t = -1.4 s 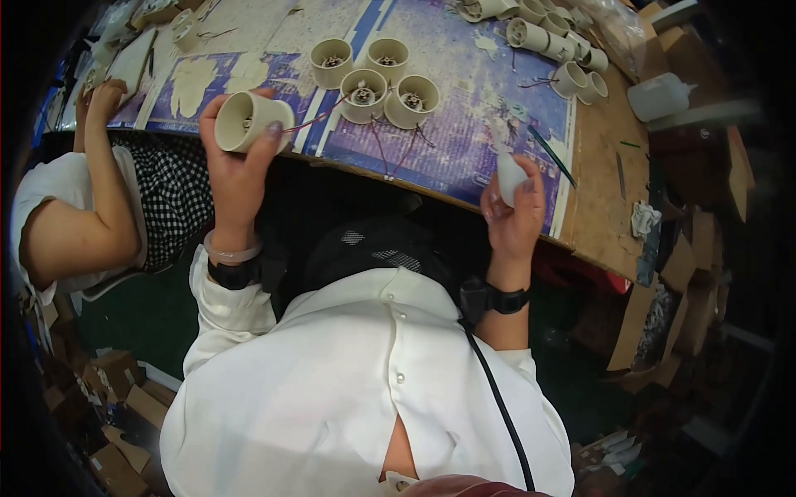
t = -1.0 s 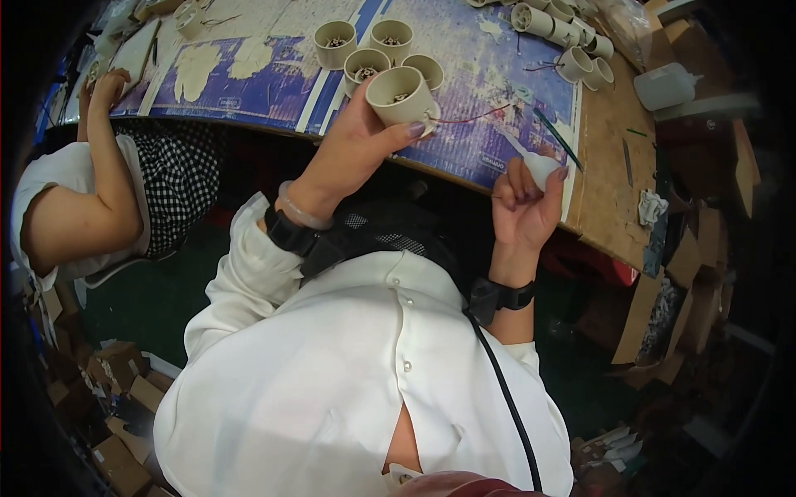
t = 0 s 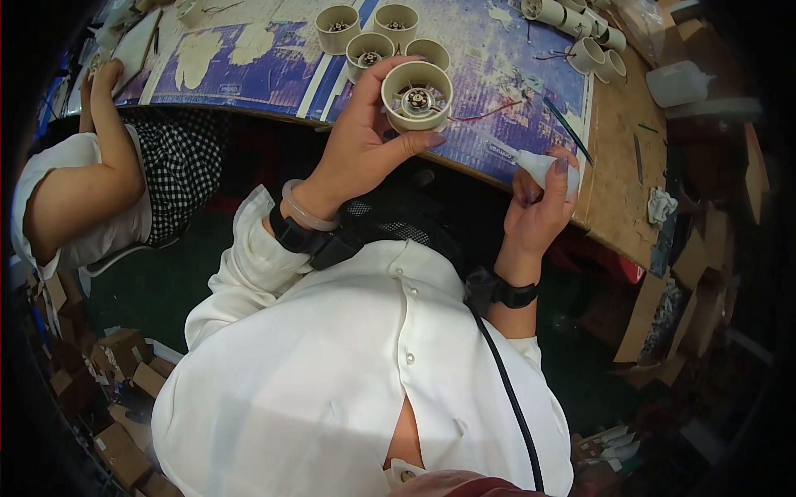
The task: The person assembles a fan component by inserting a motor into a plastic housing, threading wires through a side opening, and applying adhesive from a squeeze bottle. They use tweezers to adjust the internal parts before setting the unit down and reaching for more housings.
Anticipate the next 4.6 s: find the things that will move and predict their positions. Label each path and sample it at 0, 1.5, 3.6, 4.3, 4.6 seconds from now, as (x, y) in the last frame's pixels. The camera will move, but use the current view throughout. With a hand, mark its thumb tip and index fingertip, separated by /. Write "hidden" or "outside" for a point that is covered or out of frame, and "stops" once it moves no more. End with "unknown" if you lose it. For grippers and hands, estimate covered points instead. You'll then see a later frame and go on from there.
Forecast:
cream fan housing with motor and wires: (417, 97) (425, 130) hidden (362, 101) (230, 61)
small white glue squeeze bottle: (549, 173) (553, 181) (555, 185) (556, 180) (565, 175)
left hand: (437, 141)/(416, 61) (444, 165)/(428, 99) unknown
right hand: (565, 160)/(548, 150) (565, 164)/(557, 159) (565, 166)/(561, 163) (577, 170)/(561, 162) (584, 166)/(568, 159)

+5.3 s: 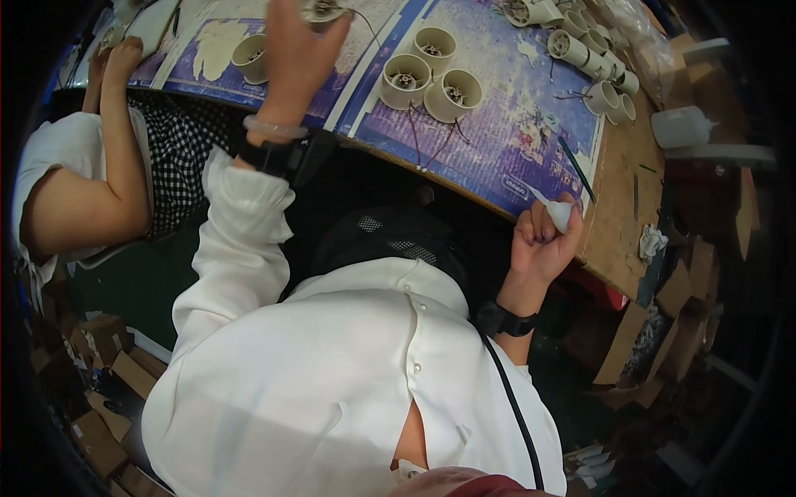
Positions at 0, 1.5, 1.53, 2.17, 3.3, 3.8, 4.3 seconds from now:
cream fan housing with motor and wires: (322, 11) (450, 145) (451, 147) (458, 154) (454, 156) (426, 133) (288, 66)
left hand: (353, 24)/outside (461, 183)/(453, 111) (461, 184)/(454, 112) (455, 189)/(461, 119) (451, 189)/(461, 122) (430, 169)/(420, 93) (300, 81)/(288, 36)

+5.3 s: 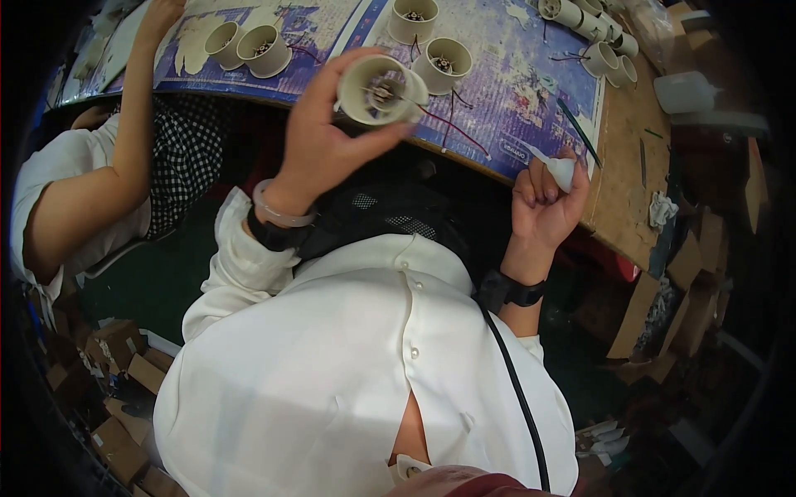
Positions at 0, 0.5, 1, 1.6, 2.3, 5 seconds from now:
cream fan housing with motor and wires: (379, 93) (416, 106) (424, 113) (432, 120) stops
left hand: (399, 124)/(372, 53) (438, 151)/(420, 72) unknown

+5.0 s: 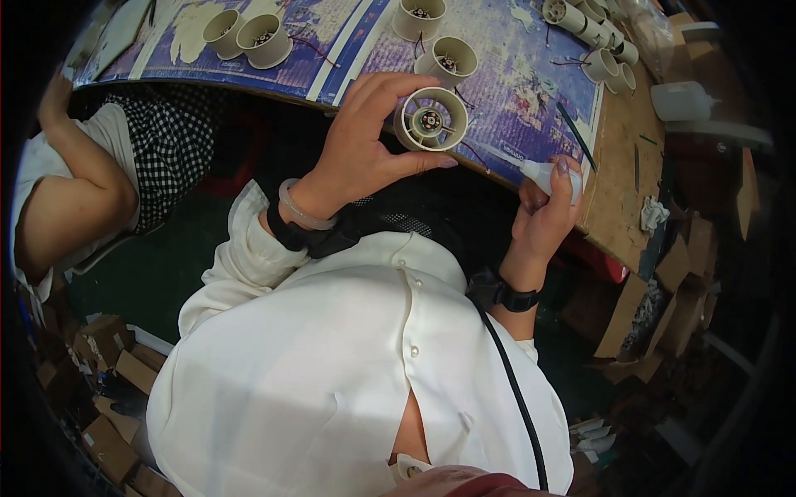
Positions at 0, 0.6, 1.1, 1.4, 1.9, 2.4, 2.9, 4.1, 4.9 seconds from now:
cream fan housing with motor and wires: (430, 119) (431, 124) (429, 123) (385, 90) (316, 24) (324, 17) stops
cream fan housing with motor and wires: (448, 61) (448, 61) (448, 61) (448, 61) (448, 61) (473, 107) (453, 100) (460, 118) (457, 119)
left hand: (446, 165)/(435, 87) (446, 163)/(439, 89) (440, 163)/(434, 88) (408, 123)/(384, 54) (326, 45)/outside (463, 130)/(482, 76) (464, 144)/(457, 69) (468, 165)/(466, 87) unknown

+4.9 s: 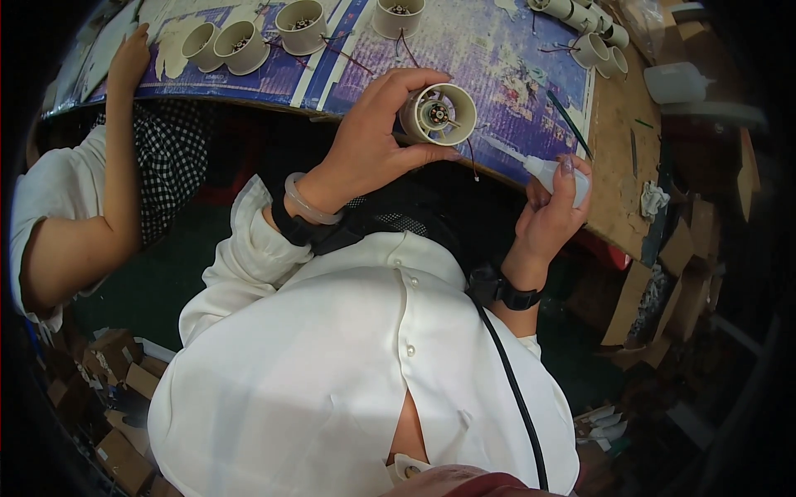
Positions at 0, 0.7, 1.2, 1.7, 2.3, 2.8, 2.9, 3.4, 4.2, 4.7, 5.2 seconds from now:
cream fan housing with motor and wires: (442, 116) (439, 116) hidden hidden (415, 104) (304, 63) (294, 53) (278, 45) stops
cream fan housing with motor and wires: (398, 14) (398, 14) (398, 14) (398, 14) (398, 14) (398, 14) (398, 14) (405, 8) (428, 95) (431, 100) (433, 106)

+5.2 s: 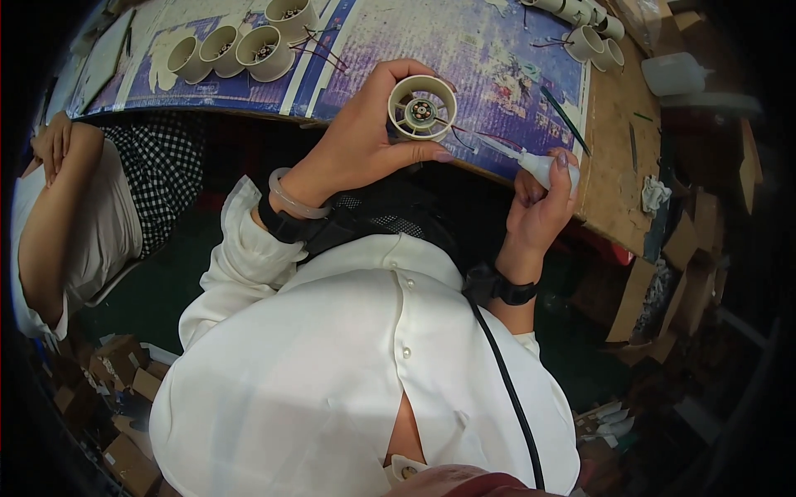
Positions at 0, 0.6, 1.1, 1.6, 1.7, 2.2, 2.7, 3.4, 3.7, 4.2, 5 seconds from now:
cream fan housing with motor and wires: (422, 108) (427, 115) (425, 116) (425, 115) (425, 115) (423, 116) (422, 117) (322, 49) (277, 17) hidden hidden
small white glue squeeze bottle: (547, 170) (549, 175) (551, 175) (551, 175) (551, 175) (551, 175) (550, 176) (562, 174) (578, 161) (623, 153) (643, 159)
right hand: (562, 156)/(549, 150) (557, 158)/(552, 154) (556, 156)/(554, 151) (555, 157)/(555, 152) (555, 156)/(555, 151) (555, 156)/(555, 151) (558, 158)/(554, 150) (583, 166)/(570, 157) (597, 170)/(583, 155) (616, 148)/(619, 142) (609, 175)/(635, 165)

